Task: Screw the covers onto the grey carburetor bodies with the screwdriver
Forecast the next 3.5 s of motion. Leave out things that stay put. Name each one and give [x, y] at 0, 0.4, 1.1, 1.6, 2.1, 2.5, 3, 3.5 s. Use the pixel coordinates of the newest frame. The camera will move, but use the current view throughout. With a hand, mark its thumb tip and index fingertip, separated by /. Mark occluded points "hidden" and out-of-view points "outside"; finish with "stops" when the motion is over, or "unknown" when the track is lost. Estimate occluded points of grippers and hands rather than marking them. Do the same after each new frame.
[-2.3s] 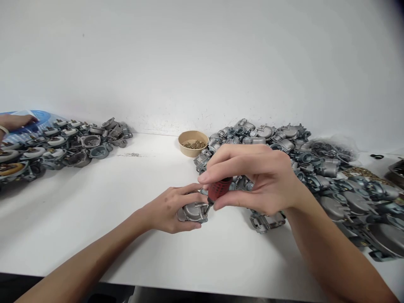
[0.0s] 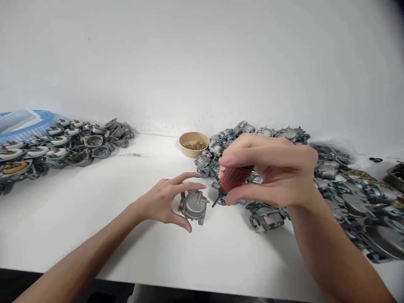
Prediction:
red-handled screwdriver: [232, 179] [221, 184] [215, 179] [216, 181] [218, 178] stops
left hand: [193, 234]/[204, 188] [196, 229]/[206, 194] [198, 221]/[206, 196] [201, 212]/[205, 197] [200, 212]/[206, 194] [200, 232]/[207, 195] [199, 225]/[206, 194] [200, 223]/[206, 195]
right hand: [225, 202]/[220, 169] [213, 204]/[208, 177] [220, 184]/[204, 165] [215, 191]/[203, 171] [218, 183]/[204, 167] [217, 191]/[206, 169] [218, 185]/[204, 165] [219, 186]/[205, 166]

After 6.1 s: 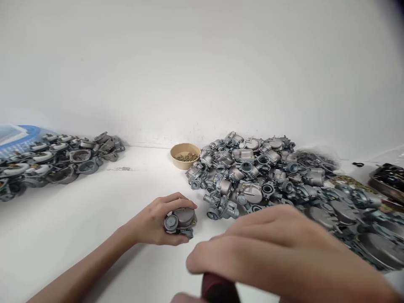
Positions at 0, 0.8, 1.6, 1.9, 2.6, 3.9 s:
red-handled screwdriver: hidden [207, 181] [203, 185] [203, 186] [189, 196] [192, 196]

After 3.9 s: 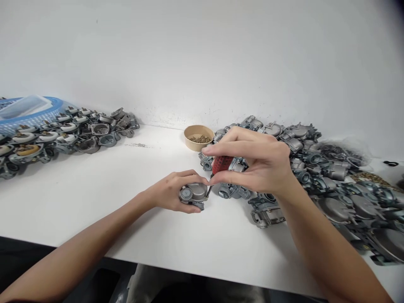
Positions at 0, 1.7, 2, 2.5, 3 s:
red-handled screwdriver: [220, 167] [196, 225] [173, 246] [190, 237] [188, 231]
grey carburetor with cover: [194, 193] hidden [196, 178] [206, 175] [205, 176]
right hand: [214, 177]/[207, 157] [192, 227]/[161, 237] [164, 276]/[155, 276] [176, 251]/[168, 252] [180, 243]/[170, 246]

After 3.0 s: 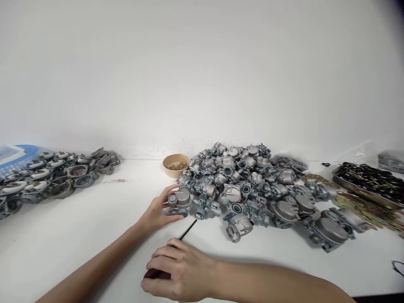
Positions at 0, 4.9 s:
red-handled screwdriver: [165, 261] [159, 248]
left hand: [183, 215]/[179, 186] [127, 181]/[132, 178]
right hand: [156, 277]/[146, 284] [158, 264]/[135, 258]

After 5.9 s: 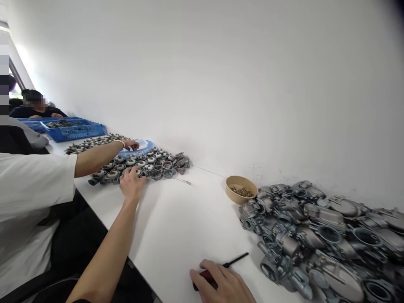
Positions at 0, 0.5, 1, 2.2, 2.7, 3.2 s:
grey carburetor body with white float: [133, 173] [229, 211] [232, 226] [228, 228] stops
grey metal bowl cover: [169, 173] [169, 173] [169, 173] [175, 171] [169, 174] [231, 198]
left hand: [144, 177]/[141, 169] [223, 221]/[238, 202] [233, 227]/[237, 216] [183, 174]/[182, 173] [174, 177]/[174, 176] [224, 199]/[223, 199]
right hand: [207, 284]/[192, 272] [208, 291]/[197, 279] [205, 302]/[194, 279] [207, 298]/[190, 276] [206, 298]/[191, 277] [229, 223]/[232, 198]

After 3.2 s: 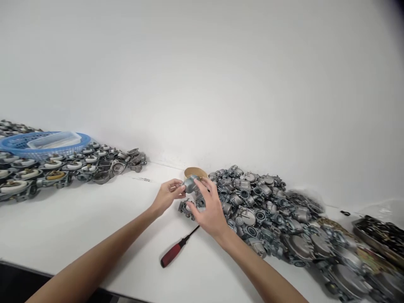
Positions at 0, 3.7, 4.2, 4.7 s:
grey metal bowl cover: [191, 183] [189, 204] [188, 204] [186, 204]
left hand: [186, 185]/[184, 186] [193, 216]/[195, 198] unknown
right hand: [190, 203]/[193, 182] [203, 300]/[186, 256] [182, 199]/[174, 200] unknown

